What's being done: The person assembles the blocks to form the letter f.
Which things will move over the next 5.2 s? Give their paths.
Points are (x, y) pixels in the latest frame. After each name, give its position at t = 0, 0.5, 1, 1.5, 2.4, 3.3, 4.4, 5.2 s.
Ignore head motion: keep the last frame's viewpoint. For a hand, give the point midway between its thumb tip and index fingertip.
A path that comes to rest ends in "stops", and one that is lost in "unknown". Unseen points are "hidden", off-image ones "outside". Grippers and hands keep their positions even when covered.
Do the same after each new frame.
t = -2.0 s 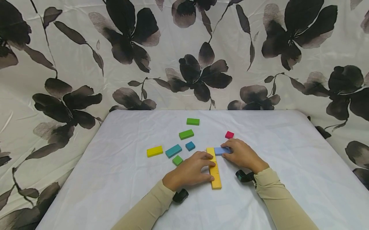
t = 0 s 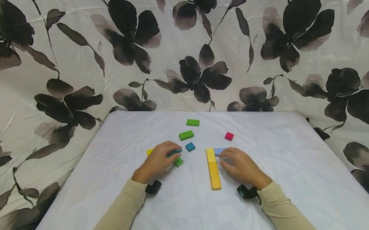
long teal block: (174, 152) (174, 152) (174, 151) (174, 151) (174, 151) (175, 148) (182, 150) (193, 153)
left hand: (176, 151) (171, 148) (170, 149) (170, 151) (170, 151) (171, 148) (177, 149) (188, 153)
right hand: (214, 160) (211, 163) (209, 164) stops

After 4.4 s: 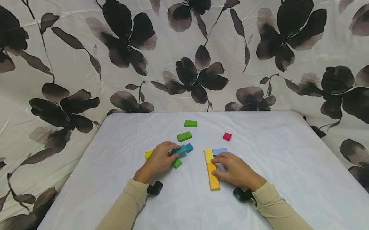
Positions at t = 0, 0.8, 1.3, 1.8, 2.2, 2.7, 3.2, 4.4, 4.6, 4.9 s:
long teal block: (179, 151) (191, 154) (195, 154) (195, 154) (195, 154) (197, 154) stops
left hand: (175, 151) (186, 154) (190, 153) stops

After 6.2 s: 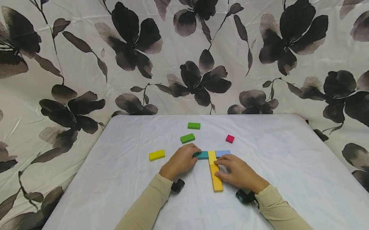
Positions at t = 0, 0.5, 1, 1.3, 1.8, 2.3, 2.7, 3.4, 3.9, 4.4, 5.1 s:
bright yellow block: (157, 155) (157, 155) (157, 155) (157, 155) (157, 155) (157, 155) (157, 155) (157, 155) (157, 154) (159, 152) (165, 150)
left hand: (194, 155) (194, 155) (195, 155) (194, 154) (179, 147) (158, 142) (154, 147) (153, 151) (155, 152) (156, 151) (165, 144)

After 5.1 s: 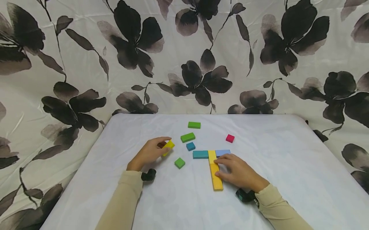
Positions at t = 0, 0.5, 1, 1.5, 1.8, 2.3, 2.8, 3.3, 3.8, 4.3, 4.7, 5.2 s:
bright yellow block: (167, 148) (173, 148) (182, 144) (186, 147) (187, 147) (193, 145) (200, 143) (204, 141) (208, 141) (210, 141) stops
left hand: (166, 143) (172, 143) (181, 140) (185, 143) (186, 143) (191, 140) (197, 137) (201, 136) (203, 136) stops

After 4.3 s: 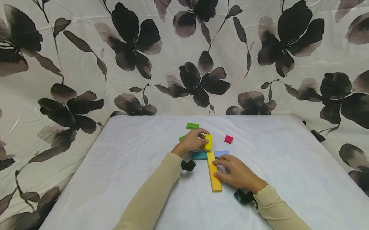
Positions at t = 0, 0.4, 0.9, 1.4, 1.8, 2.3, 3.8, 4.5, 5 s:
left hand: (203, 137) (204, 138) (204, 138) (205, 138) (204, 139) (203, 140) (203, 142) (202, 139) (192, 131)

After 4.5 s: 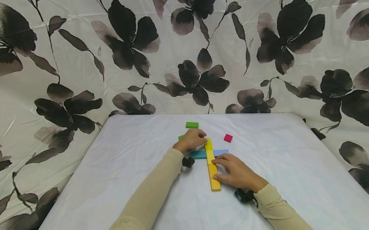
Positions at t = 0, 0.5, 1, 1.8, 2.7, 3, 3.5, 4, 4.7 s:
long green block: (180, 137) (180, 137) (180, 137) (188, 137) stops
left hand: (201, 138) (191, 130) (182, 130) (181, 135) (181, 136) (181, 136) (182, 136) (183, 136) (182, 131)

